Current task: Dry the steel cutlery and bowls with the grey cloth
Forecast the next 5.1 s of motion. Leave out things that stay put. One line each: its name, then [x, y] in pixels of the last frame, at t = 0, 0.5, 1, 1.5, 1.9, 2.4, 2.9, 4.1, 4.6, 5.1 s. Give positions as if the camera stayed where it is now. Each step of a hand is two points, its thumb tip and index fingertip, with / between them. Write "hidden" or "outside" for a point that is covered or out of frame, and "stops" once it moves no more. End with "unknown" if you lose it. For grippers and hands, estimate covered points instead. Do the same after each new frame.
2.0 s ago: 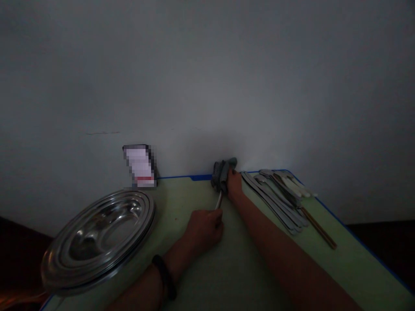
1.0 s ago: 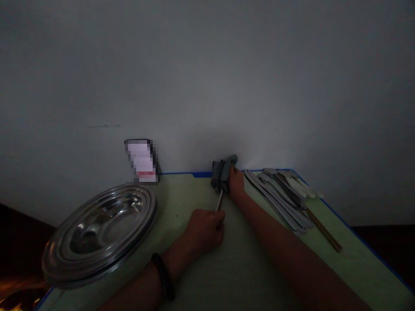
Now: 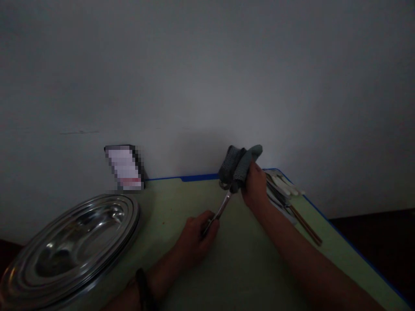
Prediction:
steel table knife: [228, 196] [220, 201] [218, 188] [234, 191] [219, 189] [227, 190] [222, 173] [221, 205] [230, 199] [228, 216]
grey cloth: [238, 167] [223, 176] [214, 183] [248, 160] [218, 180] [227, 176] [223, 189] [248, 216] [272, 196] [249, 221]
left hand: [217, 221]/[214, 230] [215, 216]/[216, 224] [214, 211]/[219, 216] [214, 218]/[218, 229] [209, 212]/[210, 223] [217, 219]/[223, 226] [201, 200]/[202, 215] [199, 198]/[202, 206] [202, 202]/[199, 220] [209, 209]/[206, 222]
right hand: [245, 160]/[235, 162] [234, 163]/[225, 170] [229, 167]/[219, 179] [265, 148]/[248, 154] [230, 167]/[221, 183] [237, 161]/[227, 172] [220, 169]/[217, 181] [230, 208]/[234, 215] [252, 191]/[256, 197] [228, 216]/[235, 221]

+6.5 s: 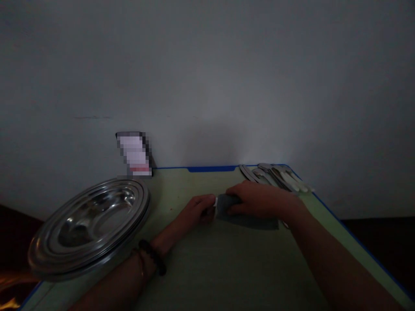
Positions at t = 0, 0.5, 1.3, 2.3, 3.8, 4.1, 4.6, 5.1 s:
steel table knife: [217, 205] [231, 199] [216, 203] [233, 198] [227, 187] [224, 185] [223, 185] [230, 187]
grey cloth: [246, 214] [256, 212] [244, 216] [258, 208] [269, 198] [279, 194] [269, 195] [272, 196]
left hand: [215, 197]/[210, 212] [211, 202]/[211, 213] [212, 194]/[205, 209] [211, 185]/[211, 199] [202, 181]/[203, 189] [199, 179]/[200, 188] [196, 178]/[198, 187] [206, 183]/[209, 191]
right hand: [233, 209]/[231, 205] [237, 209]/[237, 204] [228, 211]/[232, 207] [238, 202]/[248, 210] [247, 193]/[255, 200] [255, 189]/[260, 196] [248, 189]/[254, 197] [249, 191]/[253, 198]

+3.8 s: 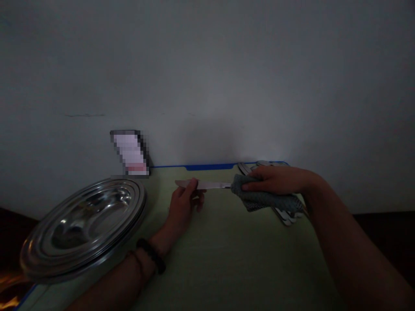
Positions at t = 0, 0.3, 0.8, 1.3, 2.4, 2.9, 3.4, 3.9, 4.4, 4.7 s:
steel table knife: [224, 186] [220, 183] [220, 183] [226, 185] [210, 189] [209, 187] [207, 193] [218, 190] [211, 187] [219, 185]
grey cloth: [265, 196] [275, 192] [265, 193] [268, 194] [249, 203] [271, 194] [248, 212] [260, 202] [248, 207] [255, 201]
left hand: [198, 180]/[199, 187] [194, 178]/[196, 187] [192, 177]/[194, 186] [202, 182]/[205, 190] [201, 186]/[201, 196] [196, 182]/[196, 196] [199, 186]/[193, 200] [209, 192]/[202, 179] [206, 186]/[204, 189] [197, 181]/[198, 185]
right hand: [243, 191]/[252, 198] [251, 187]/[257, 194] [244, 188]/[251, 195] [245, 190]/[250, 196] [226, 198]/[232, 201] [251, 186]/[252, 190] [228, 202]/[234, 208] [239, 191]/[243, 196] [229, 198]/[234, 201] [238, 194]/[237, 191]

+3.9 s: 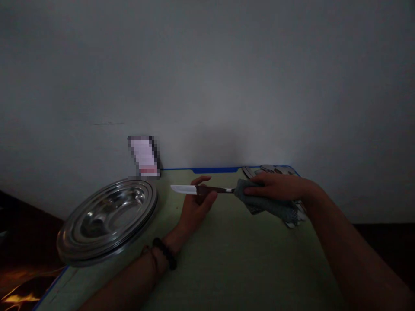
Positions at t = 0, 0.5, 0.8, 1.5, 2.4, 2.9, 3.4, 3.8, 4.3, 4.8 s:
steel table knife: [223, 190] [217, 187] [224, 186] [224, 190] [219, 186] [218, 190] [219, 189] [223, 193] [213, 182] [208, 205]
grey cloth: [263, 202] [251, 208] [258, 202] [262, 204] [270, 193] [260, 206] [269, 202] [261, 208] [279, 194] [243, 170]
left hand: [215, 192]/[209, 180] [212, 186]/[210, 190] [204, 181]/[205, 186] [207, 184]/[202, 198] [200, 179]/[203, 200] [199, 179]/[202, 204] [201, 180]/[204, 205] [216, 188]/[213, 196] [197, 179]/[198, 183] [206, 182]/[208, 190]
right hand: [243, 192]/[248, 197] [233, 198]/[238, 201] [242, 195]/[241, 192] [240, 197]/[248, 204] [246, 183]/[252, 194] [239, 197]/[246, 205] [246, 197]/[253, 204] [238, 200]/[243, 206] [257, 187]/[261, 195] [240, 151]/[234, 162]

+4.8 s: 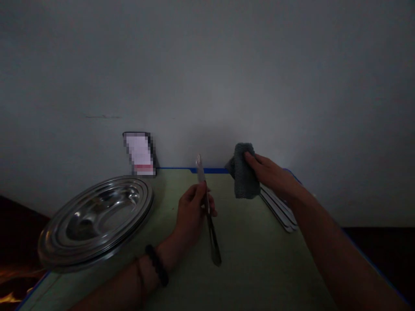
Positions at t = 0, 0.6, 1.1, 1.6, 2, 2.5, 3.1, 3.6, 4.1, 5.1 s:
steel table knife: [207, 207] [213, 220] [219, 189] [218, 192] [234, 183] [213, 172] [252, 190] [261, 187] [252, 196] [255, 198]
grey cloth: [244, 172] [223, 187] [234, 166] [225, 169] [245, 157] [230, 178] [212, 204] stops
left hand: [206, 183]/[208, 192] [221, 193]/[217, 201] [220, 198]/[224, 208] [221, 198]/[224, 209] [224, 201]/[225, 215] [214, 185]/[220, 193] [261, 199]/[261, 200] [265, 197]/[261, 207] [259, 205]/[247, 201] [258, 204]/[249, 183]
right hand: [243, 153]/[236, 163] [215, 172]/[212, 179] [241, 152]/[231, 155] [233, 159]/[229, 164] [256, 149]/[251, 150] unknown

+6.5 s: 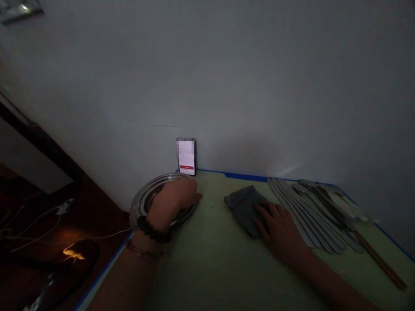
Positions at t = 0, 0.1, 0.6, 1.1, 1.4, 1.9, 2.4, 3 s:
grey cloth: [248, 209] [248, 209] [248, 209] [254, 213] [284, 194] [295, 165] [298, 168] [265, 199]
small steel bowl: [166, 199] [166, 200] [193, 176] [246, 165] [248, 166] [278, 176] [255, 194] [259, 204]
left hand: [200, 194]/[191, 197] [199, 197]/[193, 196] [195, 174]/[190, 177] [237, 177]/[244, 182] [242, 177]/[247, 179] [255, 173]/[259, 165] [245, 186]/[246, 180] [249, 188]/[251, 183]
right hand: [255, 219]/[254, 206] [256, 219]/[254, 206] [251, 220]/[253, 203] [266, 239]/[257, 215] [294, 191]/[287, 197] [288, 172]/[283, 169] [313, 155]/[303, 158] [267, 189]/[262, 168]

